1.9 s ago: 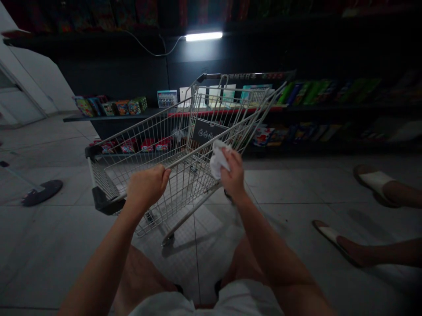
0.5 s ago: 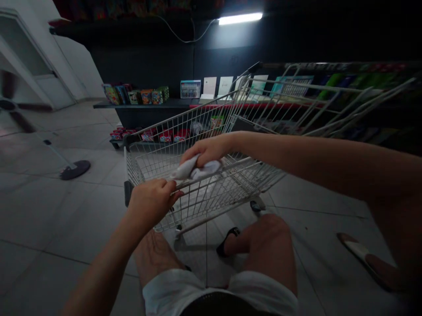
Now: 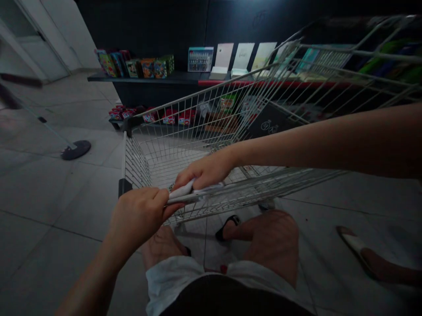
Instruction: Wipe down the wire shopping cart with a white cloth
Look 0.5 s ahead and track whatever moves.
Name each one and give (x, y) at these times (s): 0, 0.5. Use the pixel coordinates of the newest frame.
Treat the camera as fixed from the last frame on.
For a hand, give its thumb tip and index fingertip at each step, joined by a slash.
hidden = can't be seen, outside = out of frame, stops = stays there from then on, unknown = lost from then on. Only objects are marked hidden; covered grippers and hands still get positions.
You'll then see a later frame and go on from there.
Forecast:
wire shopping cart: (228, 145) (214, 137)
right hand: (193, 196)/(180, 204) (181, 212)/(178, 217)

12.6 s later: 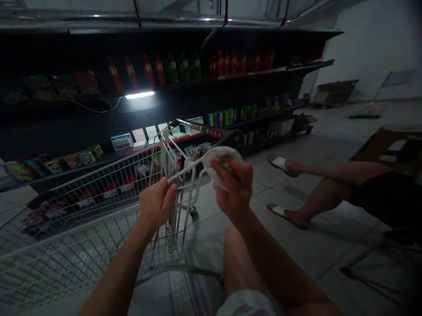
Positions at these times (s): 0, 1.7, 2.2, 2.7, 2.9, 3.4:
wire shopping cart: (119, 211) (123, 205) (121, 212) (121, 205) (120, 204) (117, 200)
white cloth: (219, 163) (157, 221) (160, 190) (125, 219) (132, 227) (121, 189)
left hand: (174, 184)/(169, 196) (125, 197)/(122, 211) (86, 249)/(67, 246) (96, 232)/(83, 225) (93, 227)/(80, 221) (74, 230)/(63, 213)
right hand: (209, 181)/(200, 168) (155, 225)/(148, 210) (162, 200)/(154, 186) (124, 241)/(113, 225) (140, 238)/(129, 225) (122, 206)/(111, 194)

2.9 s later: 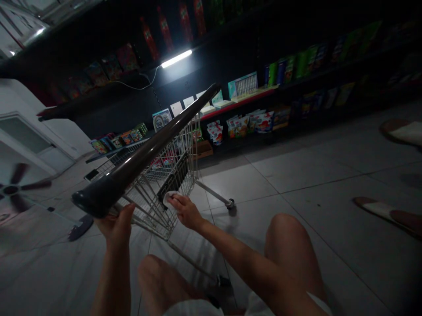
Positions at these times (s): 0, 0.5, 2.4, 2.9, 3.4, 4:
white cloth: (170, 198) (158, 164) (177, 117) (186, 140) (179, 164) (171, 178)
left hand: (133, 198)/(124, 191) (121, 198)/(112, 183) unknown
right hand: (177, 208)/(167, 197) (160, 180)/(150, 168) (186, 130)/(178, 127) (188, 149)/(183, 131) (179, 176)/(175, 161) (174, 189)/(165, 175)

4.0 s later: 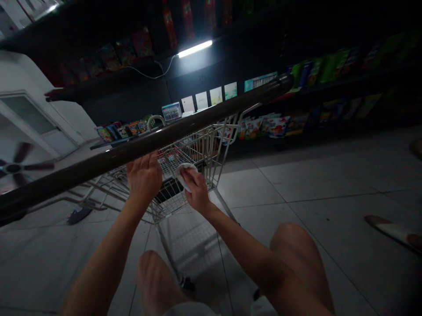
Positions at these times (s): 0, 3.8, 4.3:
white cloth: (184, 174) (181, 187) (202, 137)
left hand: (158, 162)/(157, 148) (171, 165)/(159, 146) (182, 151)/(170, 140)
right hand: (185, 185)/(178, 170) (188, 184)/(189, 187) (198, 156)/(200, 134)

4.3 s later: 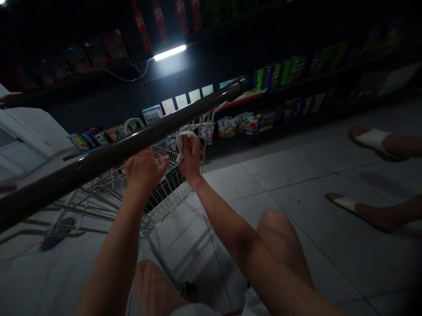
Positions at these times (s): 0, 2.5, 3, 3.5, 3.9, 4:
wire shopping cart: (152, 176) (161, 172) (157, 173) (146, 204) (159, 180) (158, 178)
white cloth: (184, 140) (211, 170) (209, 125) (138, 154) (182, 164) (170, 162)
left hand: (165, 156)/(152, 146) (147, 158)/(139, 163) (140, 167)/(135, 162) (89, 208)/(95, 177) (85, 174)/(101, 167) (69, 175)/(91, 167)
right hand: (182, 159)/(182, 138) (210, 175)/(207, 162) (212, 151)/(208, 113) unknown

